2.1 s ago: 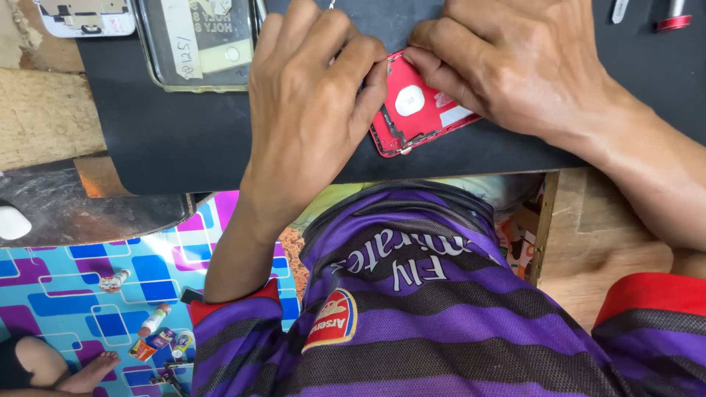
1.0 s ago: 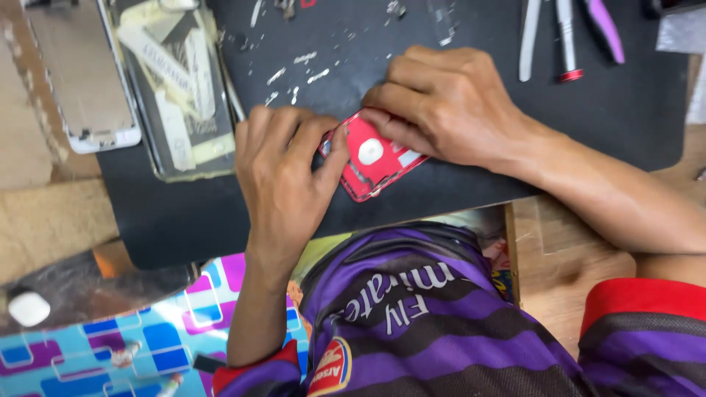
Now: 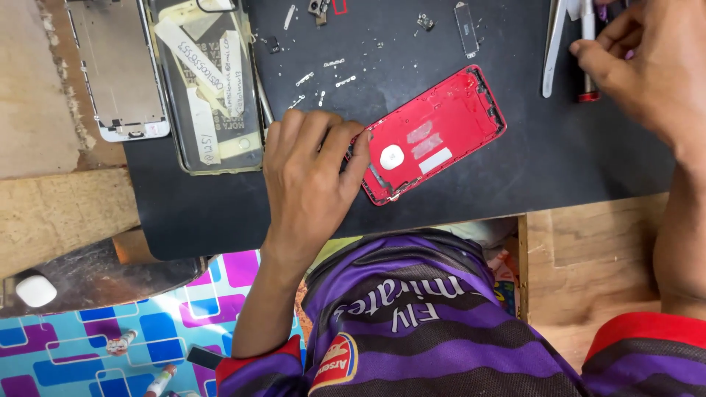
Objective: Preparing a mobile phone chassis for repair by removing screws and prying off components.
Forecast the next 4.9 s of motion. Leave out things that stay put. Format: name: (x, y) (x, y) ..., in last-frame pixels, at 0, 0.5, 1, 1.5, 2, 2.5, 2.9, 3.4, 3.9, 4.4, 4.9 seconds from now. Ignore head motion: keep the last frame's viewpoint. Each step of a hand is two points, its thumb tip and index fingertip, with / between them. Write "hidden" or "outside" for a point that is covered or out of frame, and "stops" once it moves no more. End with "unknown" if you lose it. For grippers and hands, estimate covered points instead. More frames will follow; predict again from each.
silver precision screwdriver with red cap: (588, 33) (629, 22) (584, 27) (577, 33) (508, 52) (485, 66) (480, 59) (469, 63) (465, 30) (462, 37) (464, 43)
right hand: (583, 49)/(603, 40) (547, 61)/(531, 21) (502, 61)/(494, 33) (490, 67)/(495, 50) (481, 63)/(488, 53) (469, 68)/(469, 63) (472, 65)/(472, 61) (466, 67)/(464, 60) (463, 63)/(468, 58) (463, 65)/(467, 60) (466, 70)/(470, 62)

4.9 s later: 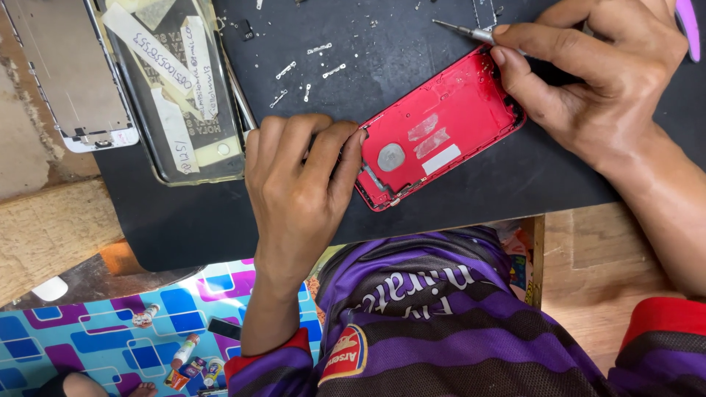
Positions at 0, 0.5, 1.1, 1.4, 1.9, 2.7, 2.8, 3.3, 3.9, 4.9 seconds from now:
silver precision screwdriver with red cap: (502, 43) (501, 53) (498, 52) (489, 48) (503, 49) (490, 42) (490, 42) (491, 43) (506, 57) (506, 57)
right hand: (495, 44)/(502, 35) (494, 51)/(499, 43) (491, 52)/(495, 42) (497, 62)/(494, 44) (504, 51)/(499, 35) (513, 55)/(491, 42) (513, 55)/(492, 43) (513, 59)/(494, 42) (508, 54)/(498, 37) (507, 49)/(499, 38)

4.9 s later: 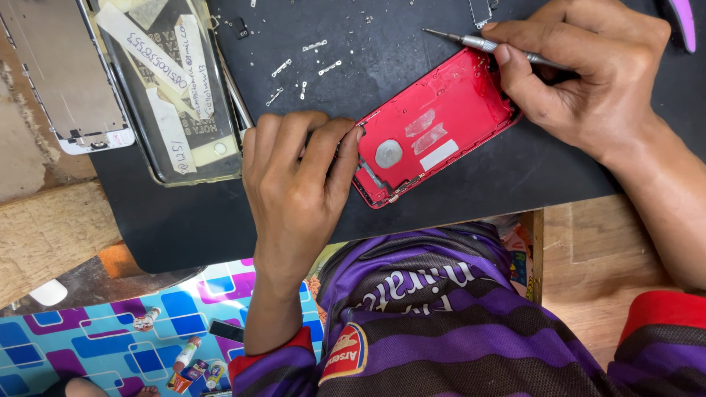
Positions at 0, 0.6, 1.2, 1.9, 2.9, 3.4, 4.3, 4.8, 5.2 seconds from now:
silver precision screwdriver with red cap: (503, 50) (503, 51) (508, 53) (459, 166) (448, 162) (443, 161) (436, 162) stops
left hand: (358, 131)/(352, 127) (358, 131)/(352, 127) (356, 132)/(350, 128) (362, 149)/(357, 154) (365, 152)/(360, 152) stops
right hand: (504, 41)/(495, 31) (502, 42)/(493, 32) (505, 43)/(496, 32) (451, 167)/(456, 154) (435, 162)/(444, 150) (431, 164)/(442, 150) (427, 164)/(439, 152) (426, 160)/(442, 154) (421, 162)/(442, 152)

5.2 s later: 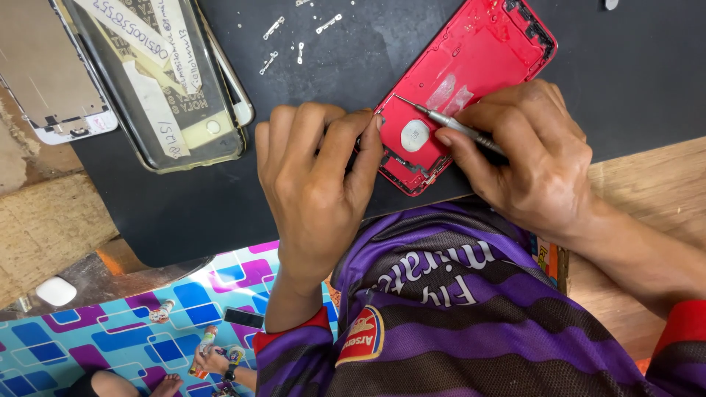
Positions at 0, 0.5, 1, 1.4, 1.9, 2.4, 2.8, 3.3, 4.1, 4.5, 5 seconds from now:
red phone chassis: (457, 90) (458, 90) (461, 87) (460, 85) (461, 84) (462, 86) (460, 87) (459, 87) (453, 90) (465, 84) (472, 94)
silver precision screwdriver with red cap: (459, 128) (462, 128) (566, 32) outside (521, 14) (520, 18) (519, 15) (517, 17) (522, 37) (474, 154) (460, 158)
left hand: (380, 121)/(374, 117) (380, 120)/(375, 118) (381, 119)/(375, 115) (381, 118)/(375, 111) (383, 121)/(377, 111) (383, 122)/(377, 112) (382, 122)/(376, 115) (382, 123)/(376, 116) (371, 125)/(369, 105) (374, 131)/(377, 109) (381, 137)/(382, 115)
right hand: (441, 128)/(466, 114) (439, 125)/(463, 114) (545, 24)/(568, 14) outside (501, 11)/(509, 1) (498, 10)/(508, 3) (495, 7)/(512, 1) (494, 8)/(510, 1) (504, 35)/(520, 18) (456, 155)/(469, 137) (436, 155)/(446, 144)

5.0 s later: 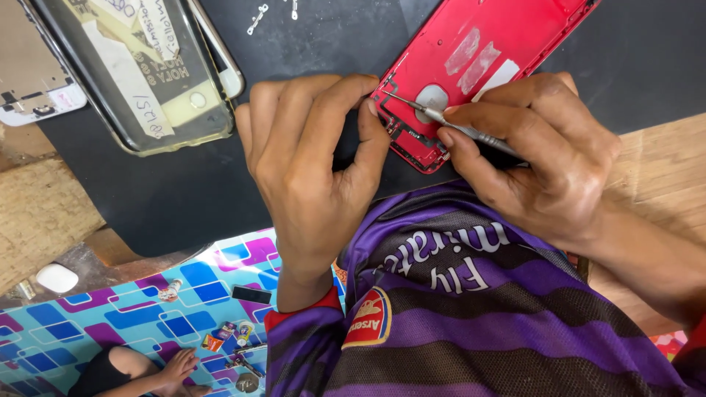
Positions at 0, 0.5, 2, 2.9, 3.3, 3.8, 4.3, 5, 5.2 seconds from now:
red phone chassis: (480, 53) (474, 52) (470, 48) (467, 51) (456, 52) (458, 63) stops
silver precision screwdriver with red cap: (469, 131) (457, 132) (456, 125) (455, 122) (590, 66) (476, 150) (487, 132) (489, 121) (488, 120)
left hand: (376, 109)/(375, 82) (373, 108)/(370, 85) (370, 108)/(366, 89) (367, 107)/(362, 88) (383, 134)/(380, 115) (377, 143)/(380, 120) (363, 140)/(365, 121) stops
right hand: (442, 129)/(452, 115) (437, 127)/(444, 116) (435, 118)/(457, 112) (435, 108)/(452, 107) (552, 90)/(589, 61) (475, 159)/(448, 132) (474, 137)/(453, 119) (472, 122)/(455, 110) (472, 123)/(454, 110)

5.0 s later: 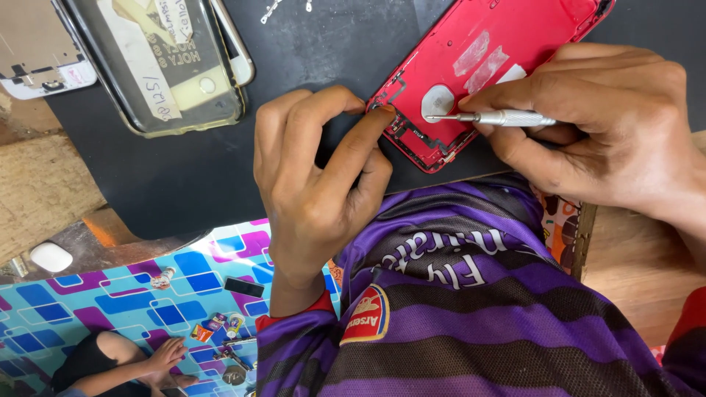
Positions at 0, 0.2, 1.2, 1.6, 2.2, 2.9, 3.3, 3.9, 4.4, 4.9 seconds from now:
red phone chassis: (485, 61) (484, 62) (491, 39) (485, 42) (483, 25) (475, 44) (447, 77) stops
silver precision screwdriver with red cap: (507, 118) (506, 118) (593, 65) (581, 88) outside (640, 32) (591, 104) (514, 35) (489, 56) (507, 33)
left hand: (376, 134)/(389, 111) (376, 135)/(386, 112) (446, 158)/(388, 71) (414, 136)/(385, 34) (397, 111)/(383, 8) (379, 79)/(353, 14) (445, 106)/(407, 33) (461, 94)/outside (464, 89)/outside (464, 87)/outside
right hand: (488, 119)/(474, 105) (488, 120)/(473, 105) (592, 77)/(567, 56) (576, 96)/(556, 76) outside (604, 40)/(632, 47) (542, 113)/(568, 122) (498, 42)/outside (474, 25)/(448, 1) (486, 31)/outside

